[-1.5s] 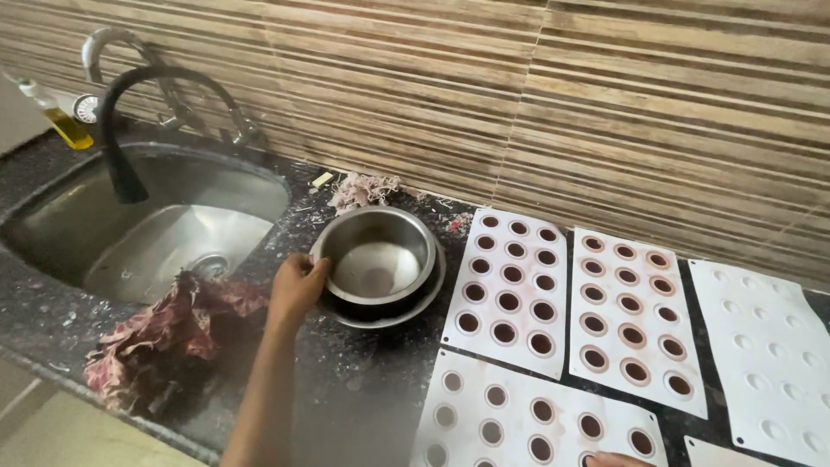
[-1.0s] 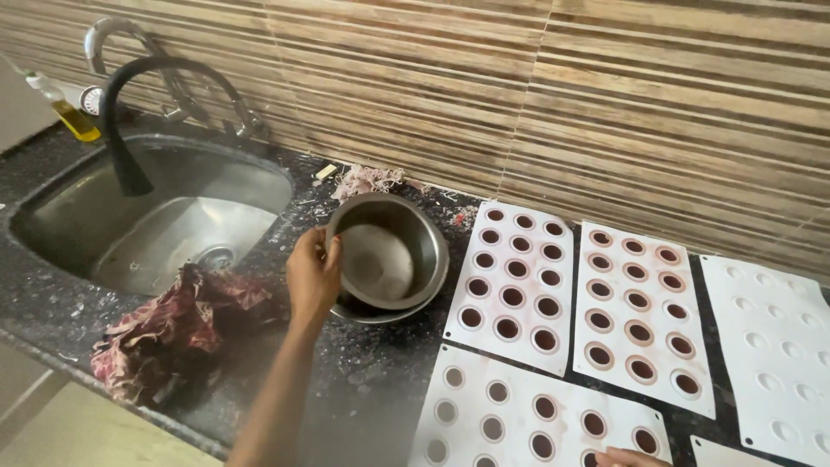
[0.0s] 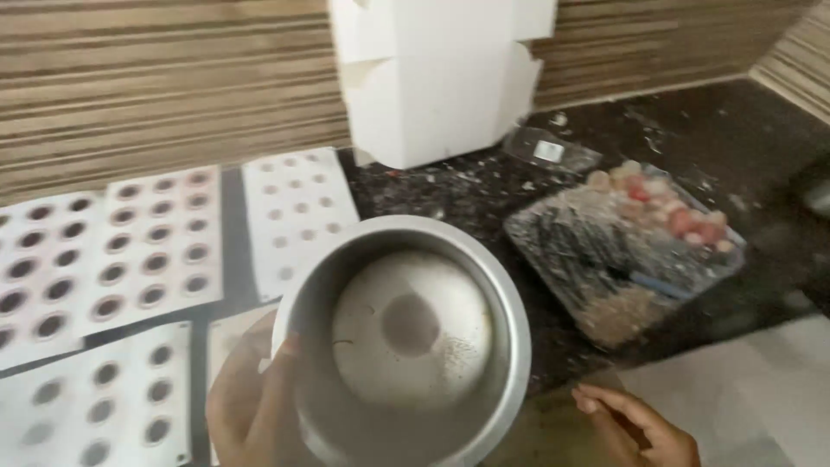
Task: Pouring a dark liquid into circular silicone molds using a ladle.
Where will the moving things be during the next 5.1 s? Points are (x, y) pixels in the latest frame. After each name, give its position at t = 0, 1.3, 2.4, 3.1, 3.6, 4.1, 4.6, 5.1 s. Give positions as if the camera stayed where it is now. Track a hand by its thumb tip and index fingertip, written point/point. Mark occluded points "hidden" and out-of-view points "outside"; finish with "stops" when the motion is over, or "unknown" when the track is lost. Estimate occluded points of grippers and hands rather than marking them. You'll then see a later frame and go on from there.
wide-rimmed steel pot: (402, 344) (586, 244) (592, 241) (569, 260) (577, 254) (587, 247) (598, 239) (596, 244)
blue-handled knife: (642, 279) (729, 216) (743, 226) stops
handful of pink wax pieces: (685, 224) (685, 224) (687, 204) (657, 185) stops
handful of pale and pink wax pieces: hidden (683, 169) (683, 169) (683, 169) (683, 169) (652, 188) (644, 193) (631, 203)
left hand: (291, 341)/(295, 316) (538, 235)/(528, 229) (552, 240)/(534, 233) (525, 271)/(504, 262) unknown
right hand: (589, 397)/(585, 394) (748, 237)/(754, 238) (648, 233)/(671, 197) (613, 223)/(602, 202) (587, 209)/(575, 188) (622, 225)/(619, 204) (620, 223)/(616, 203) (621, 218)/(615, 201)

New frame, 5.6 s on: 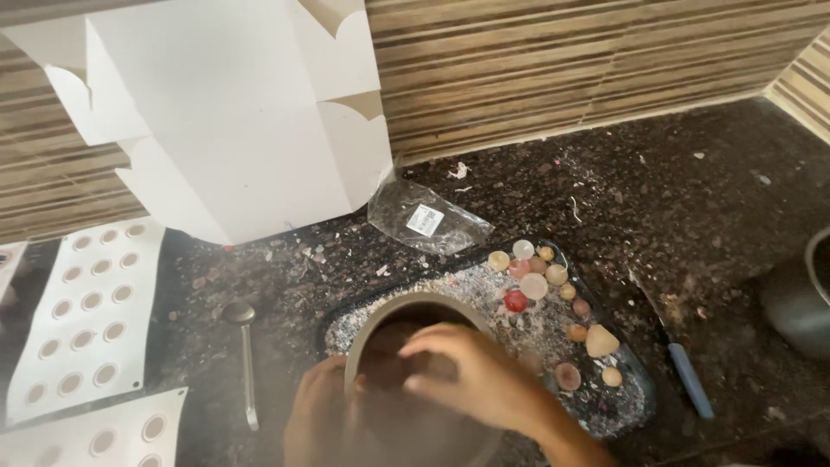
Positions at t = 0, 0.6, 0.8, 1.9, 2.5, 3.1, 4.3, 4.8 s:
wide-rimmed steel pot: (421, 376) (424, 383) (419, 385) (426, 394) (426, 394) (428, 392) (400, 400) (400, 406)
handful of pale and pink wax pieces: (479, 335) (434, 373) stops
handful of white and cream wax pieces: (524, 267) (514, 276) (500, 274) (517, 284) (519, 294) (404, 347) (418, 403) (418, 403)
handful of red and tan wax pieces: (515, 301) (515, 301) (515, 301) (515, 301) (515, 301) (515, 301) (528, 383) (529, 381)
left hand: (361, 380)/(352, 373) (355, 387)/(348, 378) (354, 390)/(347, 381) (359, 394)/(354, 392) (360, 394)/(356, 398) (361, 392)/(356, 391) (318, 408)/(313, 398) (324, 417)/(320, 404)
right hand: (415, 379)/(412, 346) (505, 298)/(504, 270) (483, 294)/(489, 261) (504, 292)/(521, 282) (522, 302)/(523, 279) (400, 358)/(404, 335) (518, 389)/(522, 361) (520, 403)/(522, 371)

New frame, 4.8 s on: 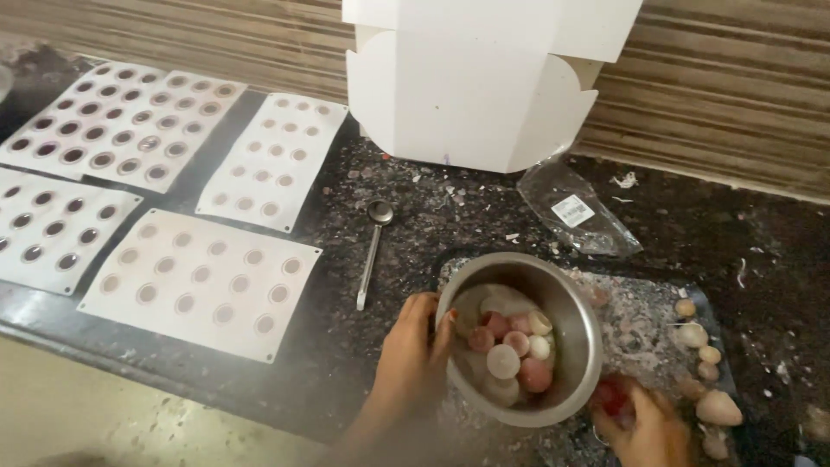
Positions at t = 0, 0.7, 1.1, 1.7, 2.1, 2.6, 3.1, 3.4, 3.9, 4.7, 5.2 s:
wide-rimmed steel pot: (517, 340) (520, 329) (524, 332) (521, 332) (524, 334) (526, 334) (526, 331) (529, 325) (544, 332) (475, 367) (121, 466)
handful of red and tan wax pieces: (613, 396) (455, 299) (455, 299) (455, 299) (455, 299) (455, 299) (455, 299) (455, 299) (455, 299) (455, 299) hidden
handful of beige wax pieces: (705, 363) (716, 326) (696, 316) (681, 387) (695, 396) (575, 317) (517, 376) (517, 376) (517, 376) (517, 376) hidden
left hand: (451, 315)/(445, 306) (447, 313)/(439, 304) (450, 308)/(442, 302) (449, 308)/(436, 307) (451, 316)/(436, 313) (456, 318)/(446, 305) (456, 317)/(445, 312) (457, 310)/(440, 322) (468, 314)/(457, 311) (402, 372)/(409, 376) outside
right hand: (597, 410)/(612, 383) (691, 326)/(715, 308) (667, 313)/(676, 294) (673, 392)/(687, 362) (683, 390)/(697, 373) (592, 302)/(582, 288) (617, 301)/(608, 282) (715, 405)/(712, 412) (625, 459)/(635, 435) (557, 364)/(562, 334) (350, 357)/(362, 333)

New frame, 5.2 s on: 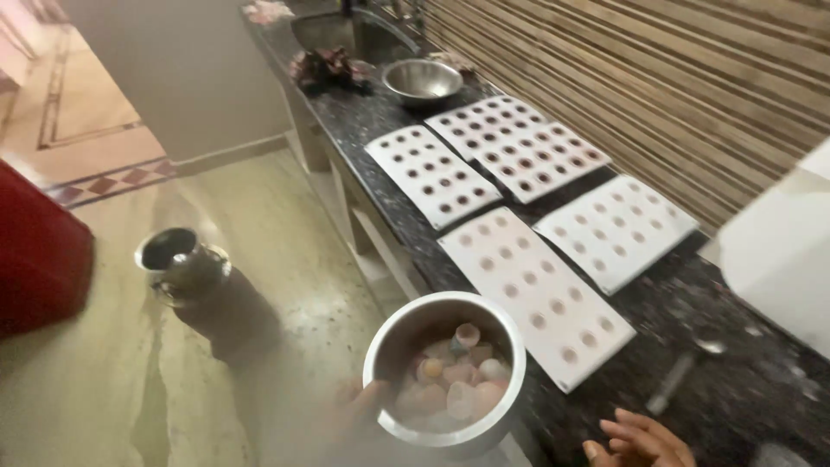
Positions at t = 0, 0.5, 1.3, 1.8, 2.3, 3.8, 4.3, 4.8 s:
wide-rimmed steel pot: (445, 370) (289, 208) (340, 50) (338, 36) stops
red patterned cloth: (331, 67) (331, 67) (331, 67) (342, 58) outside (257, 266) stops
dark steel pot of liquid: (169, 253) (169, 253) (169, 253) (169, 253) (169, 253) (169, 253) (237, 255) (234, 254)
steel ladle: (178, 263) (178, 263) (178, 263) (178, 263) (178, 263) (178, 263) (178, 263) (257, 288)
left hand: (380, 381)/(384, 391) (279, 250)/(291, 259) (332, 87)/(336, 98) (326, 73)/(317, 64) outside (177, 310)/(171, 299) (205, 281)/(195, 274) (205, 275)/(204, 275)
right hand: (595, 432)/(617, 421) (415, 267)/(418, 265) (404, 165)/(405, 164) unknown

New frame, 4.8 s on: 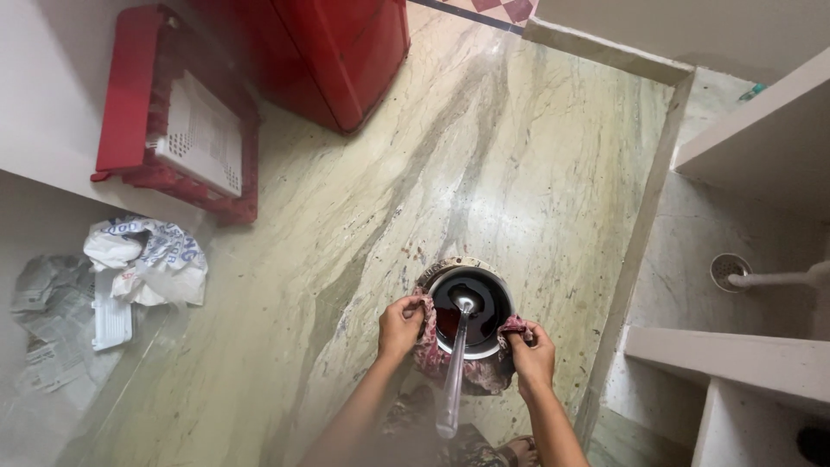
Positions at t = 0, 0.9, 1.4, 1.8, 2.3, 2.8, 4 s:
red patterned cloth: (472, 363) (565, 409) outside outside outside outside outside
dark steel pot of liquid: (467, 313) (586, 345) outside outside outside outside outside
steel ladle: (455, 363) (564, 413) outside outside outside outside outside
left hand: (421, 307)/(419, 299) (499, 310)/(497, 300) outside outside outside outside outside
right hand: (509, 328)/(513, 323) (627, 350)/(622, 341) outside unknown

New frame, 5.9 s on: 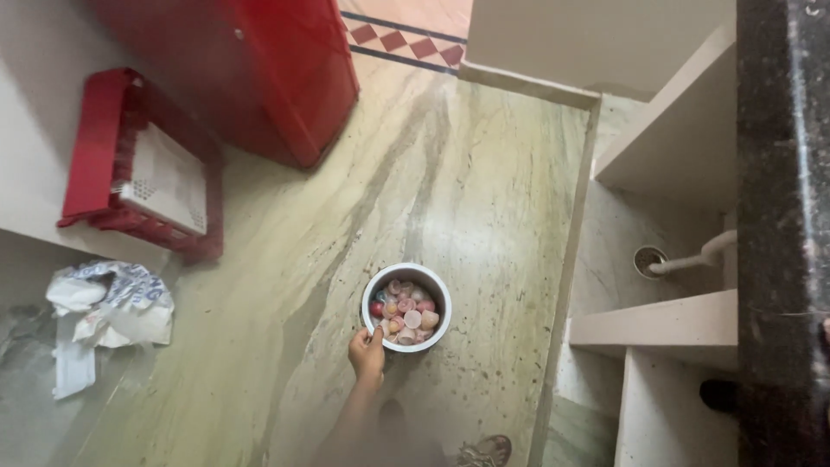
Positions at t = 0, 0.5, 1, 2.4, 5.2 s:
wide-rimmed steel pot: (406, 307) (416, 309) (428, 309) hidden hidden
left hand: (380, 326)/(381, 330) (386, 319)/(377, 324) (401, 327)/(387, 321) outside unknown

